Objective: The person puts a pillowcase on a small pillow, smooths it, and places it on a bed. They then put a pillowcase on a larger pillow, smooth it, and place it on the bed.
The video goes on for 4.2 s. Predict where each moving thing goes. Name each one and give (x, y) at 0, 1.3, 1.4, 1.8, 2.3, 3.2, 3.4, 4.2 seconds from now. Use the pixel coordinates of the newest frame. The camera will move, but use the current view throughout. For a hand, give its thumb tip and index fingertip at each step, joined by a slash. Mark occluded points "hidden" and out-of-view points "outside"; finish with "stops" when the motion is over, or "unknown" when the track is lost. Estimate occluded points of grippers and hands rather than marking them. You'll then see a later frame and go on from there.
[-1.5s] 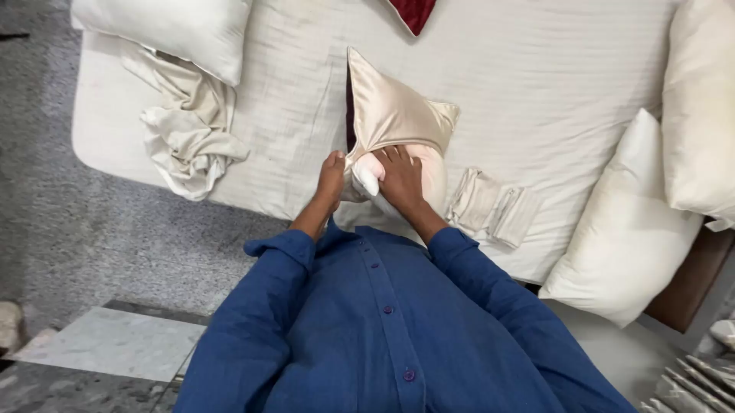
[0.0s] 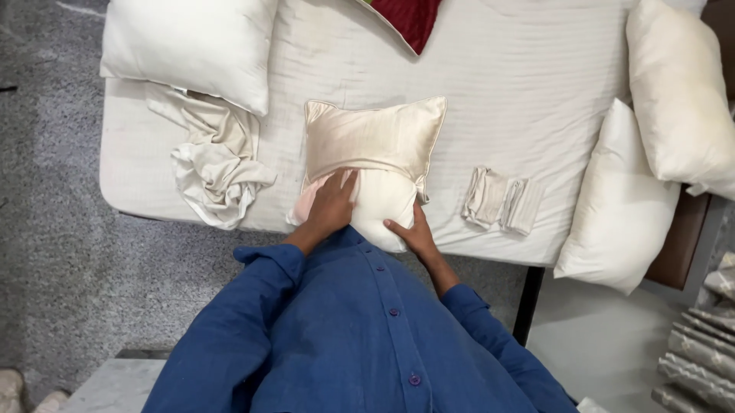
green, purple and cream satin pillowcase: (373, 140) (367, 124) (367, 125) (371, 122) (375, 117) (330, 138) (332, 138) (355, 131)
small white and pink pillow insert: (365, 201) (358, 187) (358, 188) (360, 186) (371, 183) (353, 172) (363, 178) (395, 176)
left hand: (355, 203)/(355, 170) (341, 159)/(344, 150) (343, 160)/(344, 151) (346, 166)/(345, 154) (342, 154)/(343, 149) (326, 177)/(323, 171) (336, 180)/(336, 169) (352, 208)/(325, 197)
right hand: (384, 221)/(398, 192) (359, 182)/(362, 157) (359, 180)/(363, 155) (359, 171)/(369, 152) (367, 212)/(395, 183) (352, 198)/(364, 159) (363, 202)/(368, 165) (432, 146)/(425, 139)

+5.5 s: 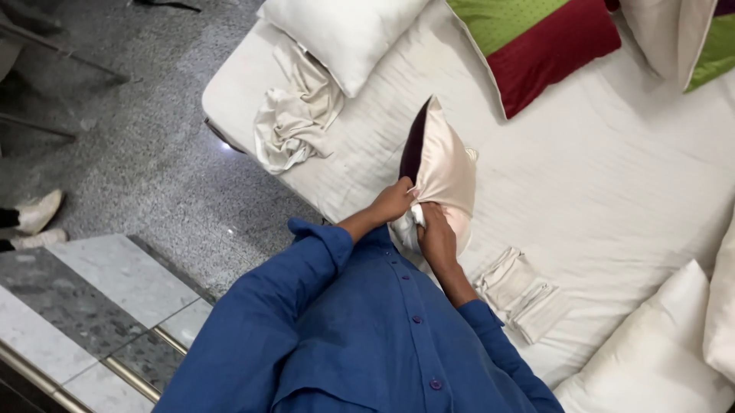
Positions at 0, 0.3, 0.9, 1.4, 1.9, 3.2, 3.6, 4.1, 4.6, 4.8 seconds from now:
green, purple and cream satin pillowcase: (439, 163) (436, 160) (439, 148) (408, 147) (411, 152) (431, 169) (440, 164) (413, 188) (392, 151) (382, 147)
small white and pink pillow insert: (434, 223) (430, 221) (443, 208) (432, 181) (427, 186) (397, 191) (404, 182) (399, 154) (350, 132) (343, 129)
left hand: (418, 191)/(411, 190) (424, 191)/(416, 188) (428, 163)/(425, 172) (411, 224)/(422, 217) (409, 233)/(419, 220) (415, 259)/(420, 257) (419, 256)/(422, 248) (396, 220)/(390, 213) (342, 204)/(349, 191) (331, 202)/(339, 191)
right hand: (420, 223)/(419, 204) (427, 205)/(428, 202) (448, 218)/(459, 198) (436, 188)/(449, 157) (420, 221)/(454, 179) (422, 232)/(437, 220) (434, 239)/(438, 213) (430, 208)/(439, 178) (367, 192)/(358, 172) (357, 185)/(350, 170)

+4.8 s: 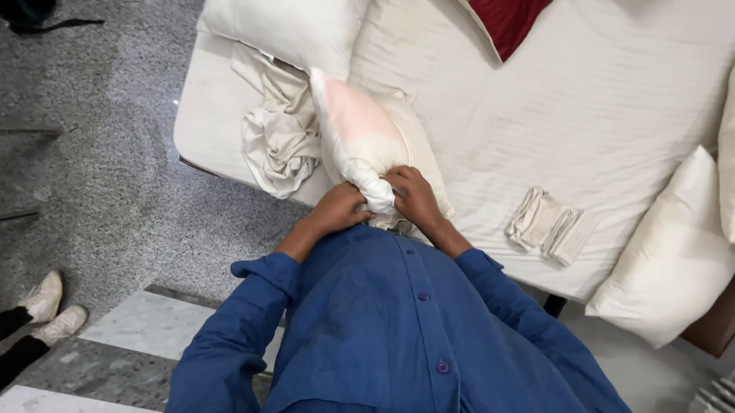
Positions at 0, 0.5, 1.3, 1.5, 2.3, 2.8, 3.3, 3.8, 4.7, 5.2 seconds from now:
green, purple and cream satin pillowcase: (408, 147) (410, 142) (405, 146) (400, 144) (396, 181) (392, 178) (390, 173) (396, 172) (406, 183) (406, 185)
small white and pink pillow insert: (361, 138) (365, 132) (365, 140) (359, 137) (400, 156) (401, 150) (399, 153) (409, 157) (422, 176) hidden
left hand: (372, 220)/(375, 204) (373, 211)/(365, 203) (367, 206)/(356, 196) (361, 209)/(349, 195) (363, 178)/(354, 164) (374, 178)/(371, 181) (375, 178)/(377, 175) (397, 186)/(384, 181) (406, 178)/(393, 169) (424, 189)/(415, 180)
right hand: (391, 192)/(380, 179) (377, 194)/(373, 187) (368, 224)/(371, 204) (372, 219)/(374, 202) (405, 235)/(408, 229) (384, 206)/(386, 186) (381, 199)/(382, 192) (406, 154)/(411, 124) (426, 187)/(425, 182) (415, 189)/(410, 180)

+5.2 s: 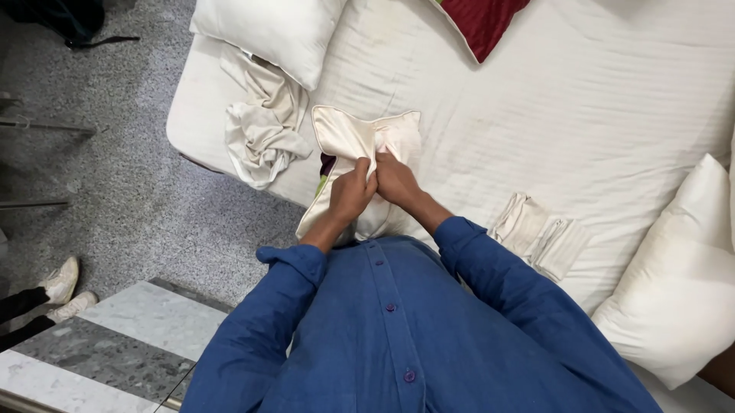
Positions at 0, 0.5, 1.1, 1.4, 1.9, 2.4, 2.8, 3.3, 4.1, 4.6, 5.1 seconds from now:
green, purple and cream satin pillowcase: (362, 170) (361, 166) (400, 145) (409, 144) (411, 140) (419, 120) (434, 125) (412, 174) (416, 176) (426, 178) (425, 176)
small white and pink pillow insert: hidden hidden (388, 157) (408, 150) (409, 122) (421, 71) (409, 107) (395, 149) (410, 150) (420, 150) (419, 159)
left hand: (377, 174)/(369, 164) (362, 183)/(368, 159) (345, 175)/(367, 147) (372, 180)/(383, 149) (353, 175)/(343, 175) (335, 106)/(333, 118) (346, 103)/(340, 103) (366, 211)/(355, 200) (394, 211)/(377, 209) (391, 204)/(394, 209) (393, 190)/(393, 194)
right hand: (373, 175)/(371, 166) (372, 161)/(368, 139) (411, 157)/(414, 157) (433, 150)/(437, 145) (444, 181)/(473, 184) (456, 169)/(452, 176) (525, 167)/(519, 176) (459, 212)/(463, 202) (443, 113)/(423, 125) (419, 163)/(411, 157) (408, 234)/(406, 230)

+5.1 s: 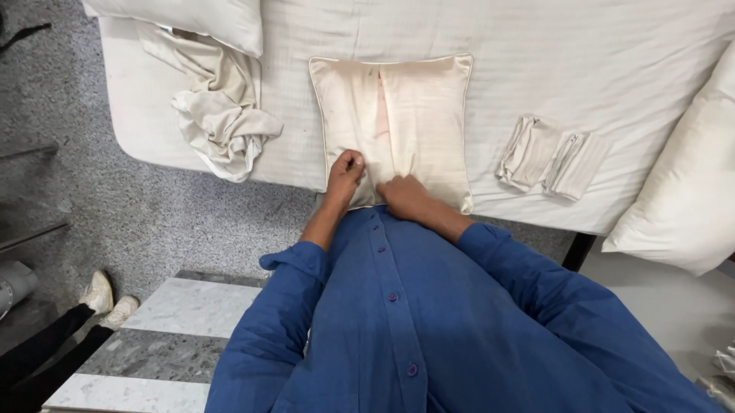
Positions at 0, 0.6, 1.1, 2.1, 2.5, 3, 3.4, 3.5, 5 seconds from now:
green, purple and cream satin pillowcase: (393, 132) (387, 136) (387, 136) (388, 132) (391, 138) (383, 123) (381, 127) (383, 122) (380, 85)
small white and pink pillow insert: (381, 115) (372, 126) (365, 121) (376, 132) (380, 136) (368, 113) hidden hidden hidden
left hand: (362, 157)/(363, 162) (364, 145)/(356, 144) (356, 115)/(347, 107) (378, 183)/(368, 181) (371, 194)/(374, 190) (368, 183)/(374, 171) (383, 152)/(370, 119) (383, 149)/(370, 114) (362, 105)/(340, 80)
right hand: (389, 200)/(386, 196) (381, 144)/(388, 137) (372, 129)/(385, 118) (383, 190)/(378, 183) (394, 195)/(390, 193) (391, 172)/(379, 166) (378, 133)/(382, 102) (404, 112)/(423, 84) (407, 108)/(436, 81)

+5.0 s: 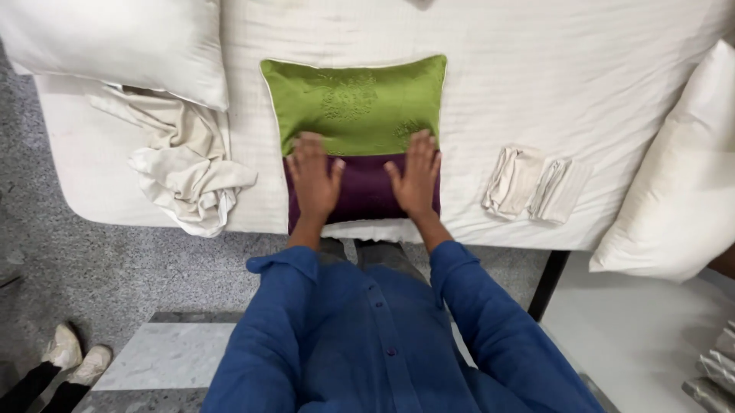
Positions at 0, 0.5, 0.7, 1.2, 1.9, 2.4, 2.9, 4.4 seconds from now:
green, purple and cream satin pillowcase: (358, 140) (367, 131) (368, 124) (360, 133) (352, 167) (328, 112) outside outside
left hand: (340, 161)/(315, 136) (359, 111)/(341, 85) (336, 90)/(304, 71) (328, 93)/(294, 70) (319, 196)/(316, 179) (281, 165)/(277, 136) (256, 55)/(240, 16) (439, 2)/outside
right hand: (389, 162)/(416, 132) (373, 110)/(386, 80) (404, 89)/(427, 66) (377, 89)/(394, 60) (409, 185)/(406, 181) (394, 165)/(393, 148) (425, 59)/(429, 40) (549, 61)/(591, 44)

